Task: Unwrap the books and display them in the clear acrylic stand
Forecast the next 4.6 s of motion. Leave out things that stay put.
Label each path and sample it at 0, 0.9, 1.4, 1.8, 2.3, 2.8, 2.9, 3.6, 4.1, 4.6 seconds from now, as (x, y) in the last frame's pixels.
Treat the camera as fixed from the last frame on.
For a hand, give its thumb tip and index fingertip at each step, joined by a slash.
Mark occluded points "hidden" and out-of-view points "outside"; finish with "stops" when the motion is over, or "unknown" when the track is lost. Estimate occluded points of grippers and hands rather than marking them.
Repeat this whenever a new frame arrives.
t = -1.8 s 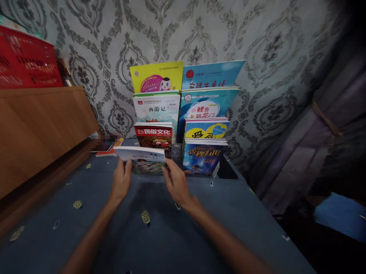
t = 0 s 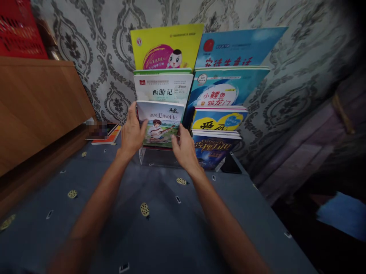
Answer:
left hand: (150, 118)/(139, 104) (143, 119)/(141, 103) (142, 120)/(141, 104) (141, 124)/(141, 115) (140, 125)/(142, 120) (140, 125)/(143, 121) (140, 125)/(142, 120) (134, 144)/(137, 135) (121, 159)/(123, 157) (100, 144)/(100, 136)
right hand: (173, 135)/(175, 120) (170, 140)/(172, 132) (169, 132)/(177, 115) (168, 133)/(175, 116) (169, 133)/(175, 116) (170, 133)/(176, 113) (170, 133)/(177, 113) (166, 157)/(159, 150) (149, 193)/(141, 197) (150, 193)/(141, 196)

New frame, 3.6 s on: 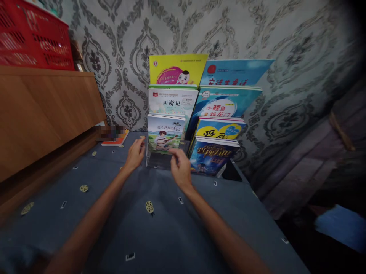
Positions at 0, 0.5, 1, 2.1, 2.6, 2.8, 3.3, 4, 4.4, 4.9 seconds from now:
black and orange lion book: (113, 134) (113, 134) (113, 134) (112, 137) (113, 137) (115, 142) (114, 150) (116, 154) (116, 162) (121, 174)
left hand: (143, 146)/(146, 138) (129, 160)/(130, 158) (109, 145)/(110, 138) (112, 144)/(117, 139) (112, 149)/(117, 147) (119, 153)/(119, 154) (118, 141)/(116, 138) (121, 145)/(118, 143) (122, 151)/(118, 150) (127, 159)/(121, 157)
right hand: (172, 159)/(166, 152) (154, 192)/(146, 195) (155, 192)/(147, 195) (155, 192)/(147, 195) (154, 192)/(147, 195) (154, 192)/(147, 195) (155, 193)/(147, 195) (154, 193)/(147, 194) stops

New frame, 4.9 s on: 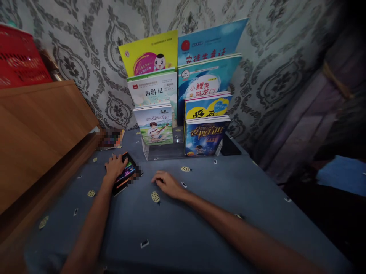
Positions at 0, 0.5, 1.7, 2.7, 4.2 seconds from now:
black and orange lion book: (124, 174) (135, 182) hidden (199, 202) (199, 200)
left hand: (127, 159)/(122, 158) (127, 162)/(124, 166) unknown
right hand: (158, 181)/(151, 185) (177, 181)/(171, 183) (205, 166)/(200, 165) (205, 168)/(200, 170) (208, 168)/(202, 168)

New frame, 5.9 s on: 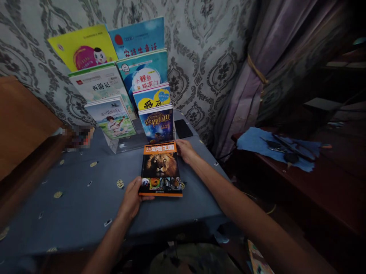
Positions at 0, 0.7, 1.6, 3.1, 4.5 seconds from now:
left hand: (144, 176)/(145, 181) (147, 160)/(149, 154) (147, 161)/(149, 154) (172, 166)/(173, 160) (171, 190)/(173, 178)
right hand: (172, 140)/(171, 144) (158, 158)/(152, 155) (166, 158)/(162, 151) (172, 147)/(165, 145) (170, 151)/(164, 151)

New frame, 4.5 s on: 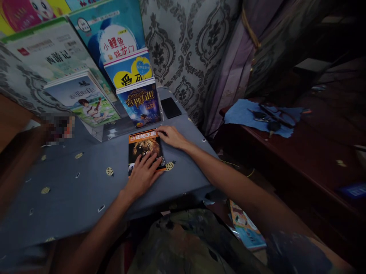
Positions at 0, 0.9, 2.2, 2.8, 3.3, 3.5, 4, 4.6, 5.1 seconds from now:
black and orange lion book: (146, 153) (144, 155) (134, 158) (135, 156) (136, 150) stops
left hand: (161, 170)/(162, 159) (157, 173)/(159, 164) (154, 146)/(150, 148) (146, 180)/(140, 157) (146, 167)/(144, 153) (147, 167)/(146, 157) (144, 165)/(146, 158) (123, 165)/(122, 157) (126, 151)/(126, 143)
right hand: (158, 133)/(152, 133) (158, 136)/(152, 134) (156, 135)/(150, 134) (152, 137)/(147, 136) (149, 137)/(144, 136) (149, 138)/(144, 136) (146, 155)/(142, 140) (150, 166)/(141, 144) (151, 167)/(141, 145)

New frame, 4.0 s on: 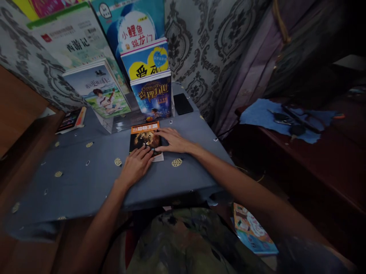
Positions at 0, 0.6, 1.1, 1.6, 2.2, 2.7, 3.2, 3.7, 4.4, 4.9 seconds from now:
black and orange lion book: (146, 142) (146, 143) (145, 144) (145, 144) (146, 143) (145, 144) (136, 130) (150, 156) stops
left hand: (153, 159)/(154, 152) (131, 157)/(131, 149) (134, 144)/(134, 136) (139, 134)/(141, 129) (145, 146)/(146, 137) (134, 140)/(130, 133) (121, 136)/(121, 128) (136, 154)/(139, 156) (132, 157)/(142, 155) (131, 158)/(142, 155)
right hand: (154, 150)/(151, 134) (158, 161)/(150, 138) (158, 161)/(150, 139) (158, 162)/(150, 139) (158, 161)/(151, 141) (159, 162)/(151, 142) (155, 144)/(153, 133) (166, 137)/(157, 139) (144, 142)/(132, 140) (164, 135)/(154, 133)

